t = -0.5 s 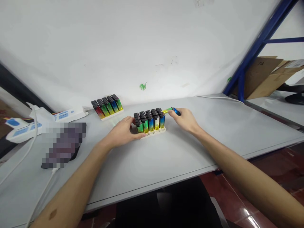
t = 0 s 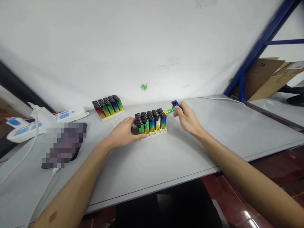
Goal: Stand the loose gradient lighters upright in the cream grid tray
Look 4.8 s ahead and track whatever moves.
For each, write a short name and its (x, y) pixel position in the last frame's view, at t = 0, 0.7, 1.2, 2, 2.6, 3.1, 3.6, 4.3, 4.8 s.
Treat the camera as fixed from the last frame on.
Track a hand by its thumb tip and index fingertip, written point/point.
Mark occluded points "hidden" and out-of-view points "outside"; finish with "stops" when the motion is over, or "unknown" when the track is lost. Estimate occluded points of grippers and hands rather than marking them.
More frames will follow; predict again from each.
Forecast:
blue-yellow gradient lighter: (176, 106) (154, 128) (147, 129) stops
green-yellow gradient lighter: (169, 111) (169, 111) (169, 111) (171, 111) (172, 111) (173, 111) (167, 126) (173, 108) (179, 112)
left hand: (147, 135)/(139, 127) (149, 136)/(142, 121) (152, 135)/(143, 119) (151, 130)/(142, 115) (150, 136)/(141, 118) (149, 139)/(141, 122) (149, 138)/(142, 122) (150, 139)/(142, 127) (150, 138)/(142, 126)
right hand: (175, 106)/(175, 113) (152, 133)/(152, 126) (151, 128)/(145, 124) (169, 111)/(160, 105) (178, 113)/(179, 110) (180, 106)/(178, 108) (164, 120)/(168, 121) (173, 109)/(171, 107) (177, 104)/(180, 115)

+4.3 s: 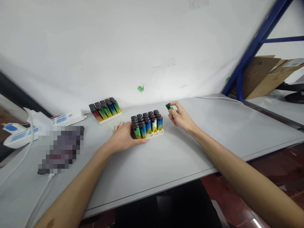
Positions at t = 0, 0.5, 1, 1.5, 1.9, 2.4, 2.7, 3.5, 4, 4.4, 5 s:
blue-yellow gradient lighter: (143, 131) (143, 131) (143, 131) (143, 131) (143, 131) (143, 131) (143, 131) (112, 117) (114, 118) (114, 118) (118, 118)
green-yellow gradient lighter: (170, 109) (175, 113) (175, 113) (169, 115) (155, 125) (150, 130) (148, 130) (118, 116) (119, 116) (119, 116) (123, 116)
cream grid tray of lighters: (147, 127) (147, 127) (147, 127) (147, 127) (147, 127) (147, 127) (147, 127) (115, 114) stops
left hand: (147, 141)/(139, 129) (147, 140)/(140, 128) (147, 140)/(139, 129) (146, 141)/(137, 127) (145, 141)/(136, 123) (145, 141)/(137, 123) (143, 140)/(136, 122) (118, 125)/(106, 127) (141, 132)/(140, 129) (142, 134)/(143, 129) (133, 123)/(133, 118)
right hand: (169, 110)/(168, 108) (173, 105)/(176, 117) (172, 105)/(175, 117) (167, 110)/(168, 114) (156, 126)/(159, 119) (151, 130)/(154, 129) (153, 123)/(163, 131) (165, 116)/(167, 123) (168, 120)/(170, 118) stops

